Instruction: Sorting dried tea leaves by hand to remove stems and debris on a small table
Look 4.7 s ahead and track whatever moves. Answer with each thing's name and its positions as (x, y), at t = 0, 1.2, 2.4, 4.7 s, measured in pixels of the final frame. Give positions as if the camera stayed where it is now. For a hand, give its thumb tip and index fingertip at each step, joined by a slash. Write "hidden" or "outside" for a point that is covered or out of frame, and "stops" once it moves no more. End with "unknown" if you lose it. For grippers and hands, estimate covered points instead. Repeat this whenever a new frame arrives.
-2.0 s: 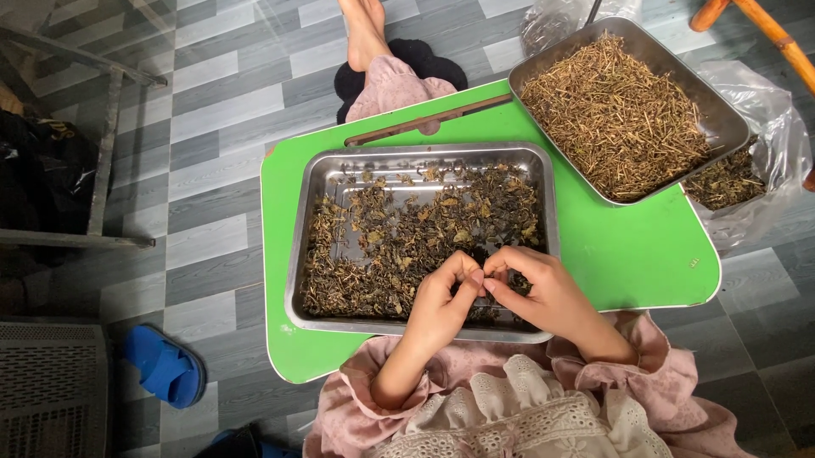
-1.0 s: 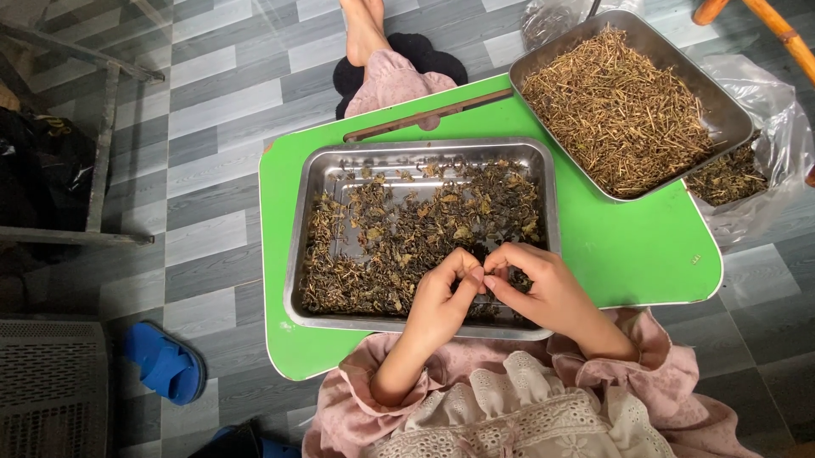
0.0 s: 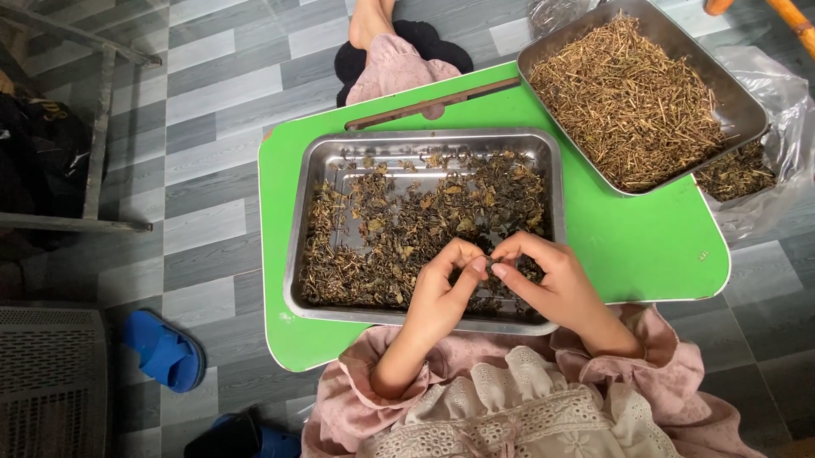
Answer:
left hand: (479, 260)/(485, 269) (476, 263)/(481, 274) (476, 263)/(482, 266) (489, 276)/(496, 275)
right hand: (499, 269)/(493, 262) (510, 256)/(505, 257) (495, 271)/(491, 247) (796, 285)/(770, 291)

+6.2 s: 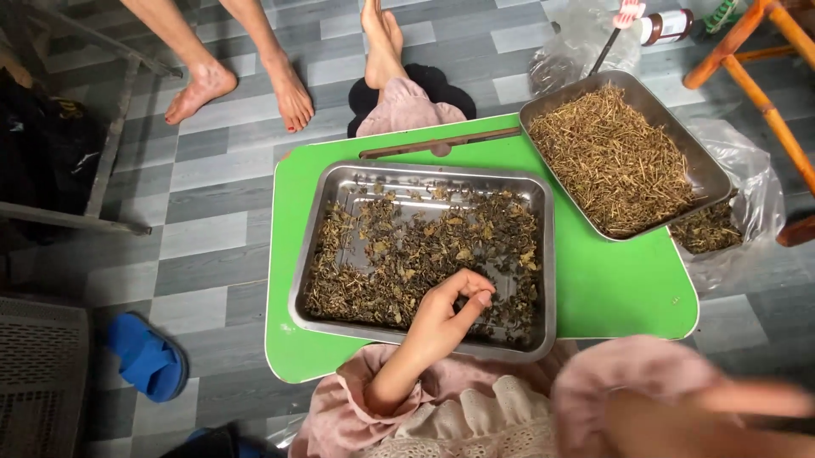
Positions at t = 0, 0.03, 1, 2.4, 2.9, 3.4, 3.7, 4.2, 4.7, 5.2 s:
left hand: (484, 298)/(490, 292) (483, 298)/(490, 292) (486, 297)/(491, 292) (485, 305)/(486, 306) (491, 315)/(492, 311) (492, 310)/(495, 309) (457, 276)/(464, 272) (379, 261)/(399, 238) (378, 262)/(400, 235) (382, 259)/(403, 232)
right hand: (716, 404)/(642, 400) (682, 405)/(609, 398) (607, 387)/(590, 400) (428, 292)/(389, 252) (474, 230)/(452, 221) (431, 226)/(431, 222) (434, 228)/(438, 226) (421, 235)/(423, 233) (434, 237)/(433, 236) (433, 218)/(442, 216)

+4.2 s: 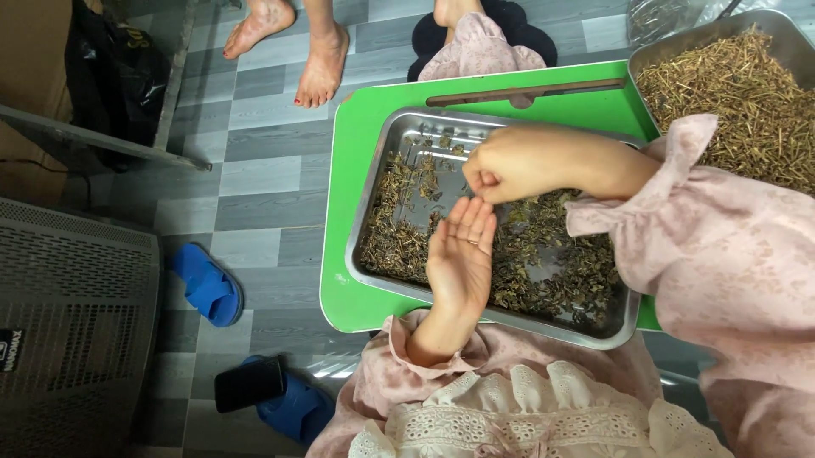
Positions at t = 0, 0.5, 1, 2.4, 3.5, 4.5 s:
small bunch of thin tea stems: (469, 239) (468, 240) (471, 237) hidden hidden (435, 234)
left hand: (441, 220)/(465, 196) (439, 221)/(466, 193) (443, 218)/(470, 190) (462, 220)/(482, 209) (456, 208)/(482, 210) (405, 216)/(419, 208)
right hand: (492, 196)/(494, 193) (500, 197)/(499, 195) (506, 176)/(517, 175) (469, 234)/(471, 224) (477, 247)/(462, 237) (470, 180)/(468, 181)

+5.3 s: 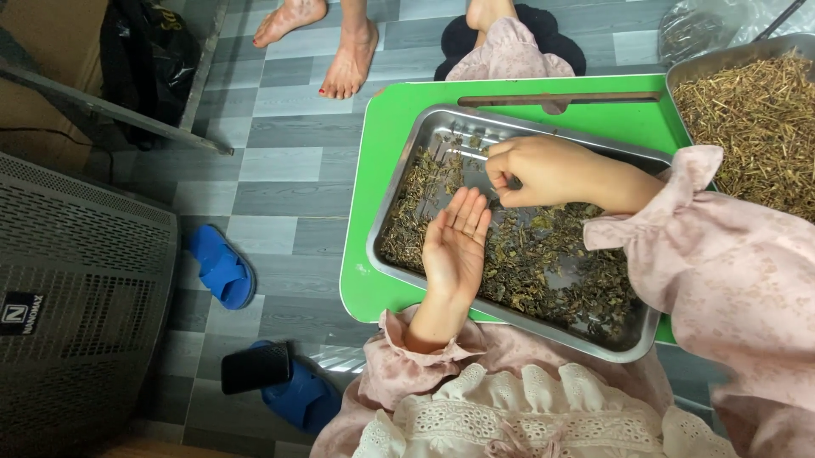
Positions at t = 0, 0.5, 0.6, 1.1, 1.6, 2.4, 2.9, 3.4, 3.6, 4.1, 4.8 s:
left hand: (440, 211)/(463, 188) (427, 217)/(445, 187) (429, 217)/(446, 188) (433, 214)/(450, 185) (432, 216)/(449, 186) (436, 215)/(455, 199) (430, 214)/(446, 208) (431, 215)/(446, 206) (431, 214)/(446, 206) (431, 214)/(446, 205) (435, 215)/(453, 192)
right hand: (505, 197)/(514, 192) (518, 186)/(515, 180) (512, 197)/(512, 196) (493, 211)/(492, 210) (497, 213)/(497, 204) (483, 182)/(489, 183) (490, 201)/(491, 195) (476, 184)/(481, 173) (470, 185)/(477, 174) (486, 178)/(491, 178) (473, 180)/(473, 181)

